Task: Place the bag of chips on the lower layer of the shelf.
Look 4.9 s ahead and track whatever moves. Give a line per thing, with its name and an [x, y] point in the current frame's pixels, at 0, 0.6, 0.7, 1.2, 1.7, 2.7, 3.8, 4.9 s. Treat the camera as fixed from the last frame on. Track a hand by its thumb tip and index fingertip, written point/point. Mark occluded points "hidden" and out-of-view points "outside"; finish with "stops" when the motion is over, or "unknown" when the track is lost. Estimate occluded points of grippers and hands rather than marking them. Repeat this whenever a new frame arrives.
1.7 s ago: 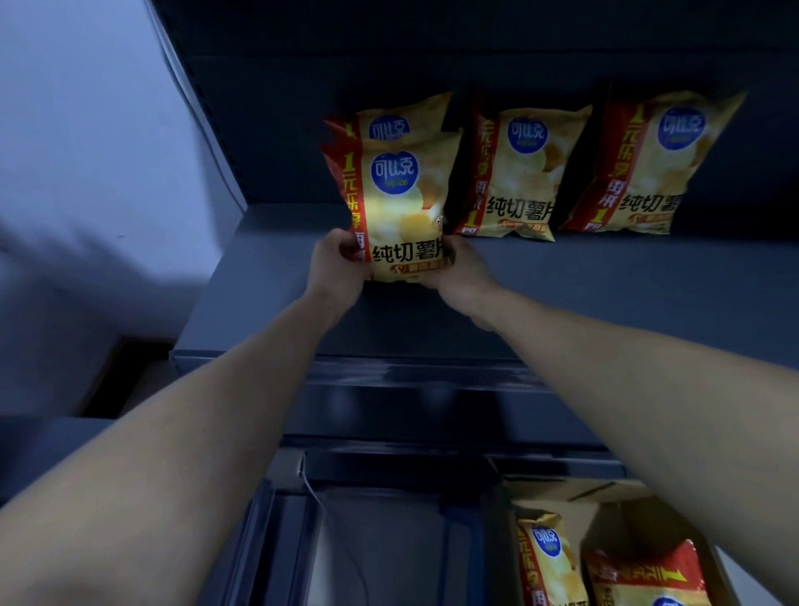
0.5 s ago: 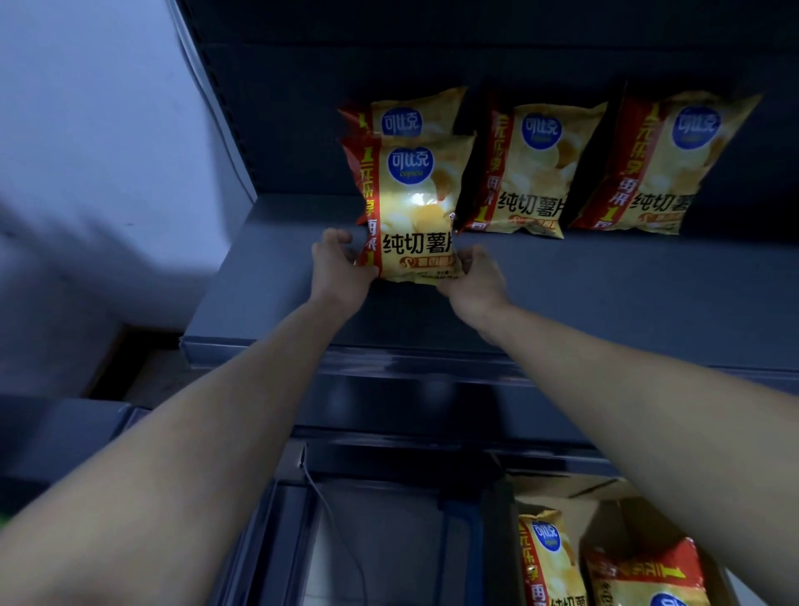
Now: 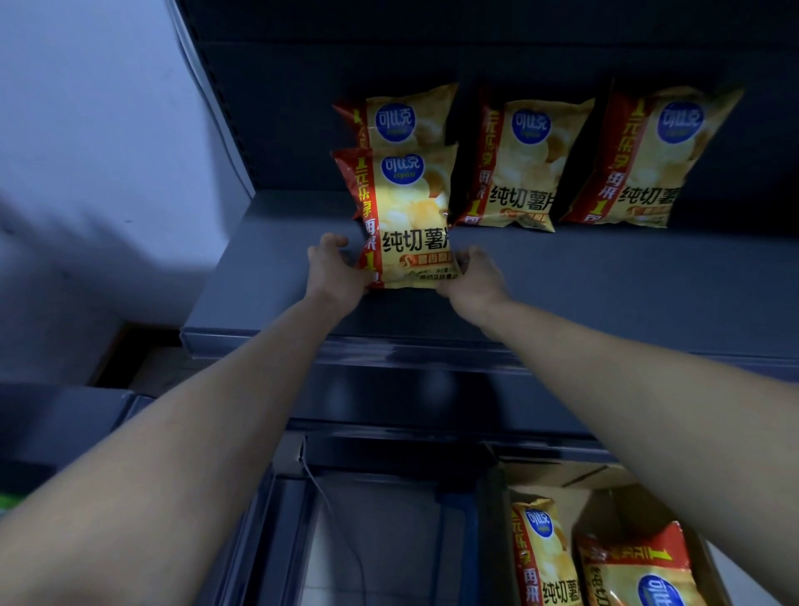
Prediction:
yellow potato chip bag: [643, 575] [643, 575] [643, 575] [643, 575] [634, 585] [643, 575] [612, 227] [528, 212]
left hand: [374, 274]/[345, 240] [426, 289]/[419, 280] [471, 334]/[472, 325] [686, 592]/[690, 576] outside/[646, 531] [666, 586]/[647, 515] [640, 231]/[615, 181] [519, 220]/[507, 203]
right hand: [440, 280]/[452, 257] [491, 296]/[493, 278] [531, 331]/[521, 319] outside outside outside [667, 264]/[685, 219] [564, 257]/[600, 213]

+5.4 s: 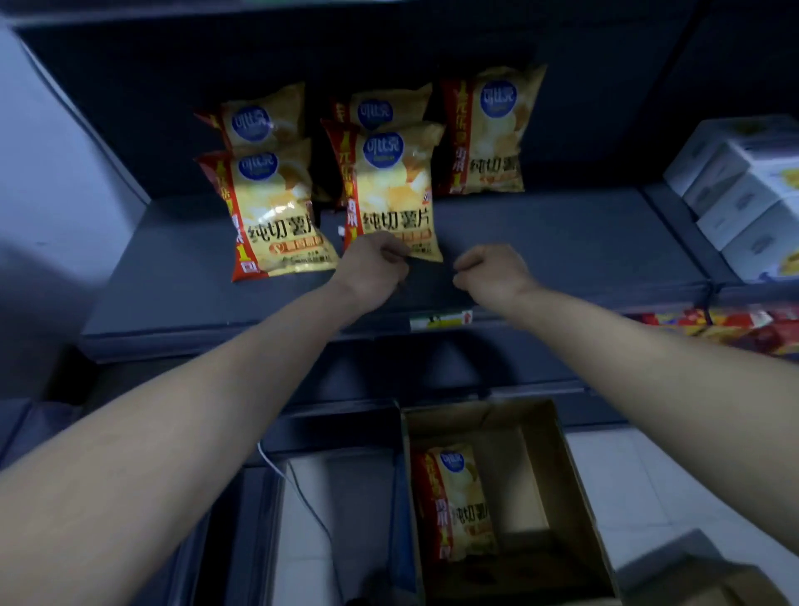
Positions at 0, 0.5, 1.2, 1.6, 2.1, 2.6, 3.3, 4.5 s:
yellow potato chip bag: [456, 502] [456, 502] [451, 497] [467, 486] [541, 414] [557, 201] [507, 182] [517, 186]
left hand: [401, 266]/[408, 256] [460, 472]/[459, 470] [457, 511]/[447, 495] [475, 515]/[463, 495] [570, 460]/[555, 445] [558, 241]/[544, 217] [507, 208]/[469, 184] [475, 122]/[504, 146]
right hand: [462, 279]/[458, 275] [504, 488]/[504, 485] [483, 509]/[477, 518] [498, 512]/[493, 509] [608, 462]/[596, 452] [607, 258]/[595, 236] [555, 210]/[545, 200] [561, 132]/[530, 154]

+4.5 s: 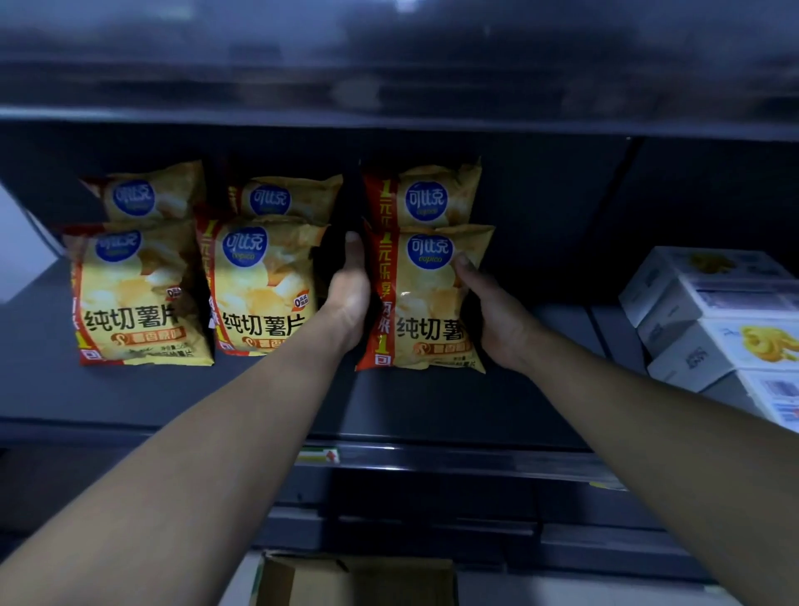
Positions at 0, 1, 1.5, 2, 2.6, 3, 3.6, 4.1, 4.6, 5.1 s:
yellow potato chip bag: [262, 285] [262, 285] [262, 285] [268, 282] [269, 285] [274, 301] stops
yellow potato chip bag: [424, 297] [426, 275] [421, 277] [423, 291] stops
left hand: [358, 228]/[396, 256] [394, 324]/[363, 281] [345, 320]/[350, 302] [245, 347]/[255, 332] [148, 362]/[159, 342] [104, 349]/[128, 349] unknown
right hand: [449, 254]/[438, 265] [429, 338]/[465, 285] [435, 327]/[448, 294] [279, 379]/[287, 341] [249, 386]/[261, 342] [201, 377]/[210, 354] unknown

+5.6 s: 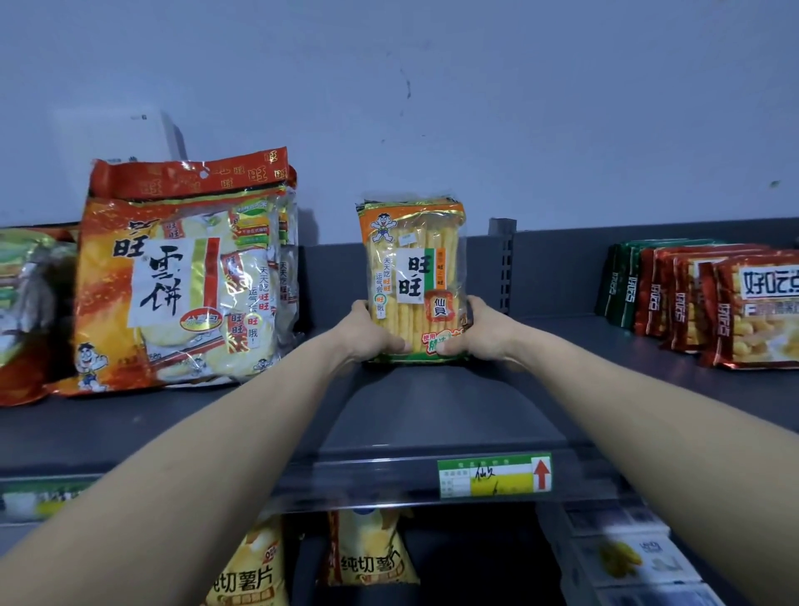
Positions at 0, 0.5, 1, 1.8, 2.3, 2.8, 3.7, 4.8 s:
large orange snow cracker bag: [185, 272] [185, 272] [189, 271] [210, 260] stops
small red snow cracker bag: [31, 315] [31, 315] [31, 315] [31, 315] [26, 309] [31, 306] outside outside
left hand: [410, 350]/[379, 313] [287, 313]/[269, 279] [140, 364]/[94, 337] [146, 362]/[110, 324] outside outside outside outside
right hand: [435, 356]/[458, 308] [357, 295]/[366, 259] [235, 361]/[287, 318] [254, 368]/[303, 328] [74, 382]/[94, 309] [93, 391]/[113, 330] outside outside

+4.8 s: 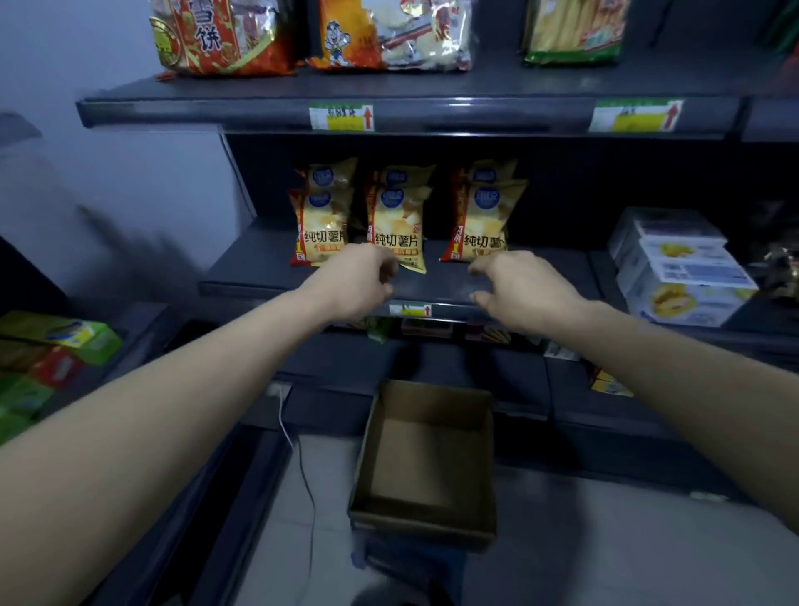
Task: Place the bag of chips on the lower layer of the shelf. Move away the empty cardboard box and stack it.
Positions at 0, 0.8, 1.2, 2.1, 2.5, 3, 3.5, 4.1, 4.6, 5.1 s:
square cardboard box with green tape: [427, 462] [426, 456] [427, 459] [630, 560] outside hidden hidden hidden hidden hidden
left hand: [395, 281]/[394, 270] [371, 459]/[369, 442] [357, 462]/[357, 448] [517, 458]/[520, 445] outside unknown
right hand: [473, 289]/[470, 263] [481, 476]/[486, 472] [496, 482]/[497, 459] outside outside unknown

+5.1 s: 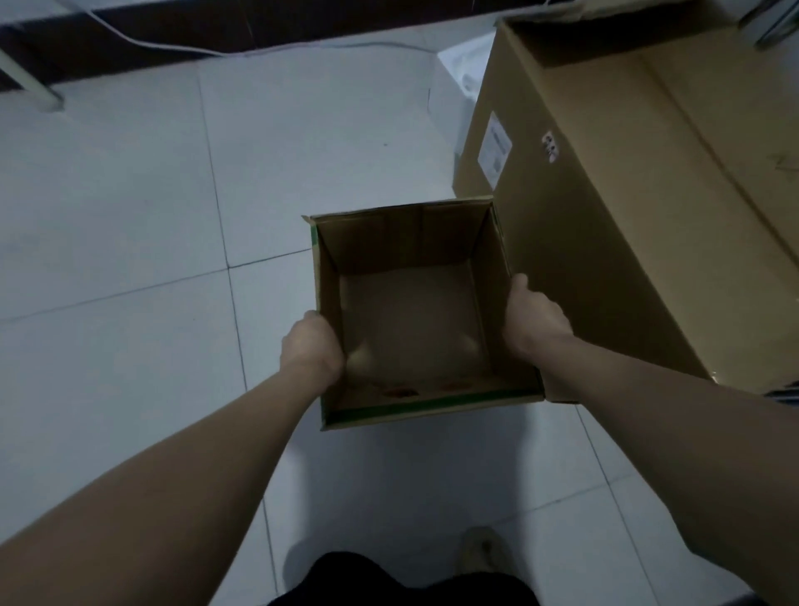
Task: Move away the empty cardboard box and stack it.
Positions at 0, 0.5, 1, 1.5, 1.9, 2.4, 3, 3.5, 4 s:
right hand: [518, 323]/[513, 291] [497, 307]/[483, 298] unknown

